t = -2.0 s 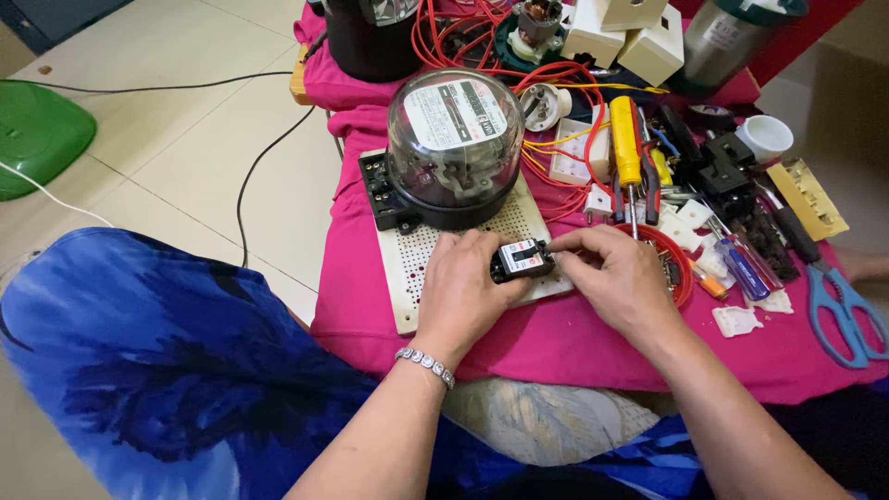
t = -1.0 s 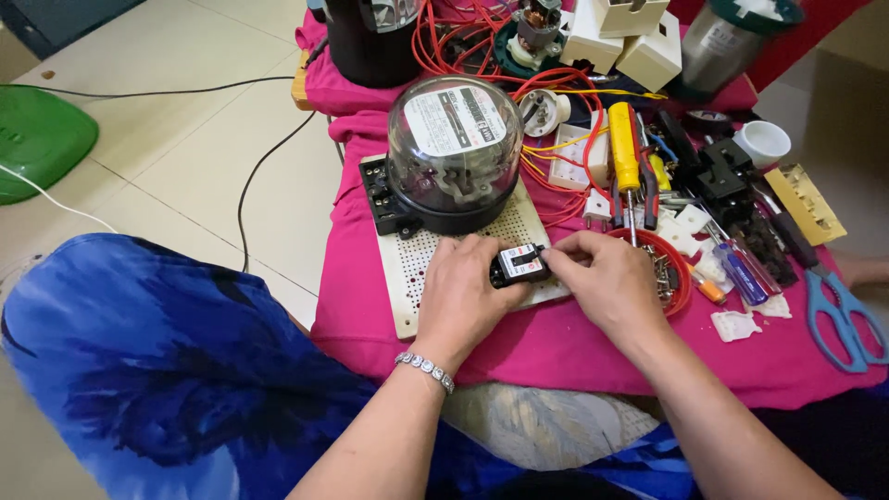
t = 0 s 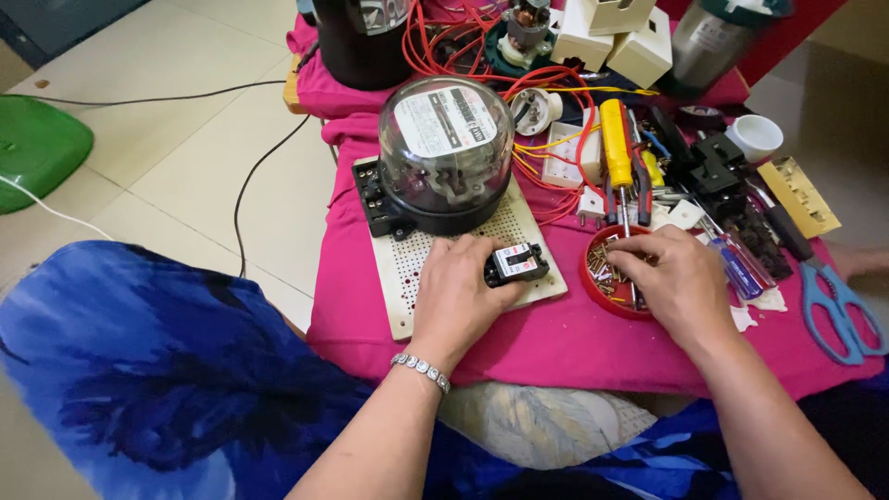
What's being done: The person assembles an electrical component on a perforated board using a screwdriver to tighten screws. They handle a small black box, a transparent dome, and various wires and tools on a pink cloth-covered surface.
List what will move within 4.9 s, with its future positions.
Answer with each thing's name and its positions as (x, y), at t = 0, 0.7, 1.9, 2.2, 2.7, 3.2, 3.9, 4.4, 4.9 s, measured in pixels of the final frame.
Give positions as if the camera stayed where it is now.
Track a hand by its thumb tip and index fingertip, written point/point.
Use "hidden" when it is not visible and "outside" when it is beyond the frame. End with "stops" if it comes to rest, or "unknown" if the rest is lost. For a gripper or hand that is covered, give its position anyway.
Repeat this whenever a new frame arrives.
right hand: (614, 257)/(620, 249) (663, 285)/(658, 285) (646, 284)/(662, 295) (641, 292)/(645, 292) (638, 299)/(639, 300) (639, 288)/(625, 286) (656, 304)/(635, 309) (683, 280)/(676, 284) (695, 279)/(686, 275)

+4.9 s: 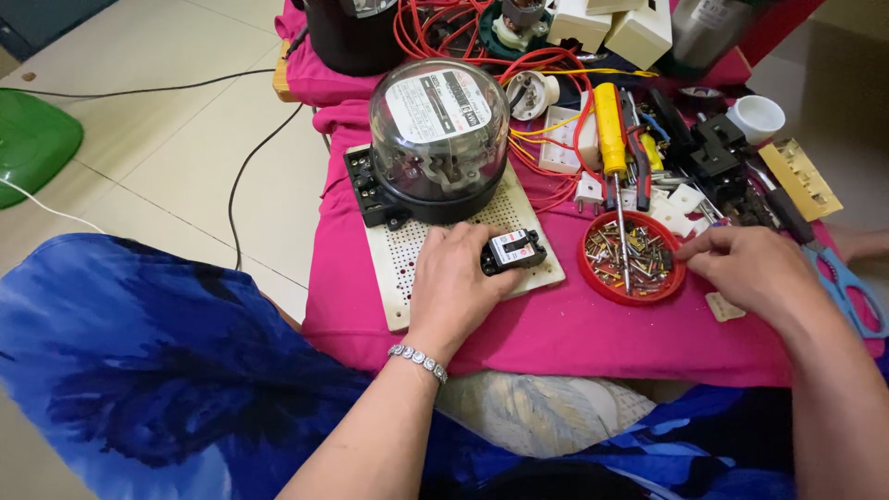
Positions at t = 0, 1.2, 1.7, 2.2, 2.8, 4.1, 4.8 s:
right hand: (697, 266)/(687, 261) (659, 287)/(655, 279) (663, 289)/(661, 290) (689, 267)/(681, 265) (683, 267)/(665, 267) (686, 263)/(667, 256) (659, 259)/(662, 256)

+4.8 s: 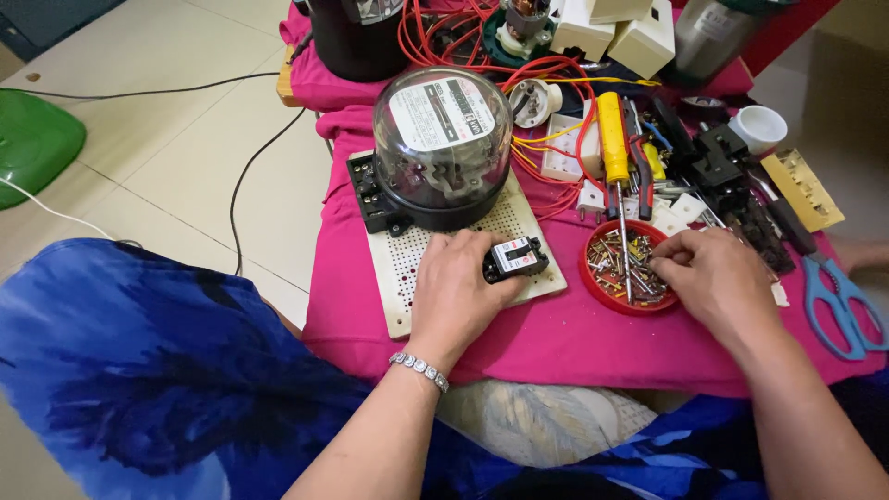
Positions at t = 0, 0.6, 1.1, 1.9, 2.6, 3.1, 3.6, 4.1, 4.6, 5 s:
yellow and red screwdriver: (615, 158) (615, 158) (615, 158) (615, 158) (615, 158) (615, 158) (623, 152) (668, 99) (637, 106) (633, 116)
small metal screw: (650, 258) (658, 226) (547, 244) (537, 250) (543, 253) hidden hidden hidden hidden hidden
right hand: (659, 266)/(663, 263) (666, 236)/(671, 228) (561, 250)/(553, 236) (548, 261)/(541, 249) (555, 254)/(548, 241) (600, 218)/(605, 212) (630, 220)/(631, 229) (599, 186)/(592, 182) (579, 191)/(569, 184) (573, 201)/(578, 194)

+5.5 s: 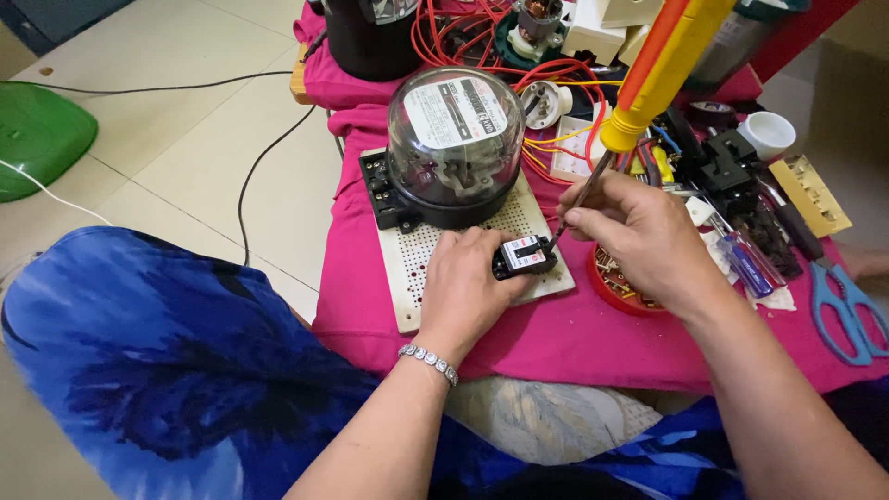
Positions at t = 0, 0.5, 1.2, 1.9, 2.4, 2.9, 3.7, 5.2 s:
yellow and red screwdriver: (629, 117) (631, 114) (619, 113) (630, 112) (626, 116) (639, 133) (650, 122) (606, 139)
small black box with white label: (524, 256) (524, 256) (523, 256) (525, 254) (524, 256) (526, 256) (523, 254) (540, 243)
left hand: (529, 283)/(513, 244) (530, 283)/(514, 243) (525, 285)/(511, 246) (529, 285)/(514, 243) (530, 284)/(514, 242) (528, 287)/(514, 241) (506, 288)/(490, 248) (556, 244)/(548, 242)
right hand: (573, 215)/(567, 198) (566, 218)/(567, 207) (560, 239)/(555, 212) (556, 231)/(555, 216) (553, 230)/(559, 221) (559, 235)/(561, 231) (567, 224)/(563, 210) (552, 228)/(563, 220)

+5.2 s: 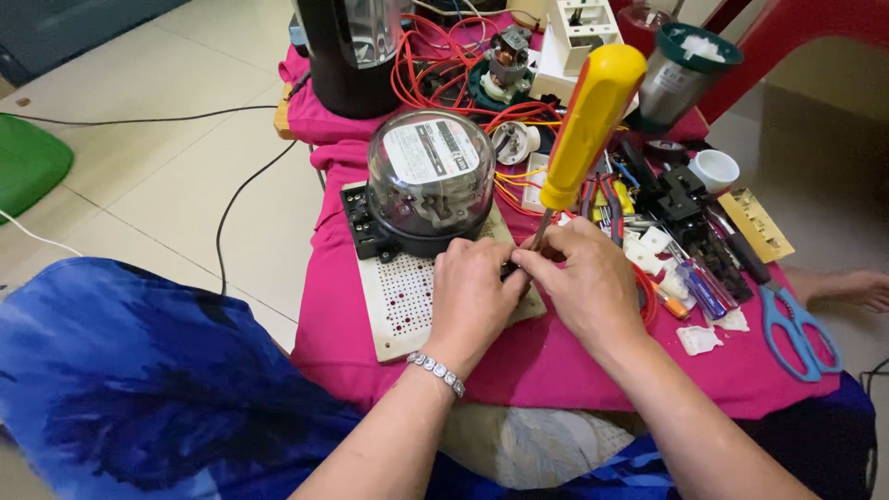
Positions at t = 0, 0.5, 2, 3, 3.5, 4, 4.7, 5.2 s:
yellow and red screwdriver: (565, 176) (593, 176) (556, 170) (560, 170) (556, 168) (562, 174) (570, 164) (563, 164)
left hand: (525, 271)/(518, 270) (527, 271)/(522, 267) (541, 241)/(539, 231) (536, 245)/(548, 231) (540, 238)/(531, 228) (535, 242)/(544, 224) (496, 296)/(503, 257) (509, 300)/(500, 268)
right hand: (521, 257)/(530, 249) (579, 180)/(559, 74) (543, 197)/(530, 131) (556, 201)/(530, 137) (545, 200)/(527, 146) (549, 208)/(528, 154) (545, 200)/(547, 168) (533, 195)/(544, 162)

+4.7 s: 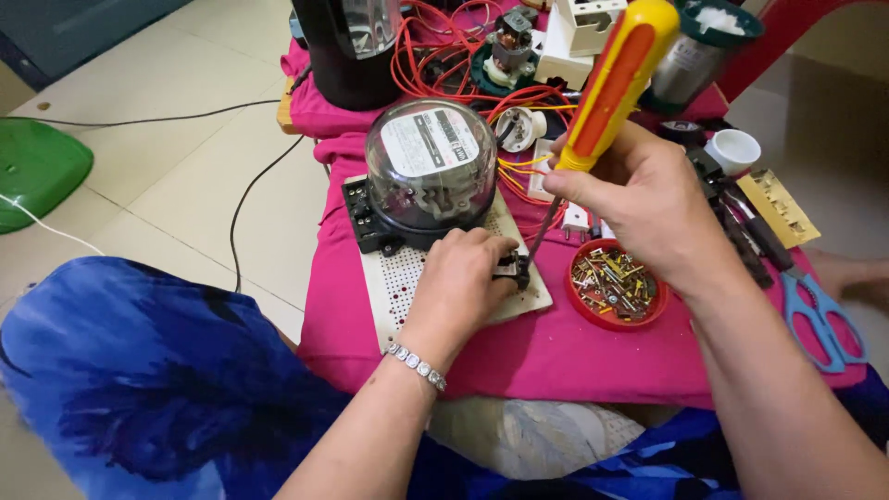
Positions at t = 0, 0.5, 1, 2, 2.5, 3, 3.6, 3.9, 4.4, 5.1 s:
yellow and red screwdriver: (582, 147) (573, 147) (574, 163) (574, 155) (578, 163) (582, 136) (578, 136) (577, 141) (679, 123) (721, 223)
right hand: (555, 186)/(557, 153) (542, 182)/(553, 146) (554, 200)/(540, 160) (546, 187)/(559, 157) (559, 117)/(546, 62) (558, 55)/(568, 61) (537, 100)/(541, 90) (551, 83)/(562, 89) (735, 33)/(689, 54) (772, 216)/(734, 222)

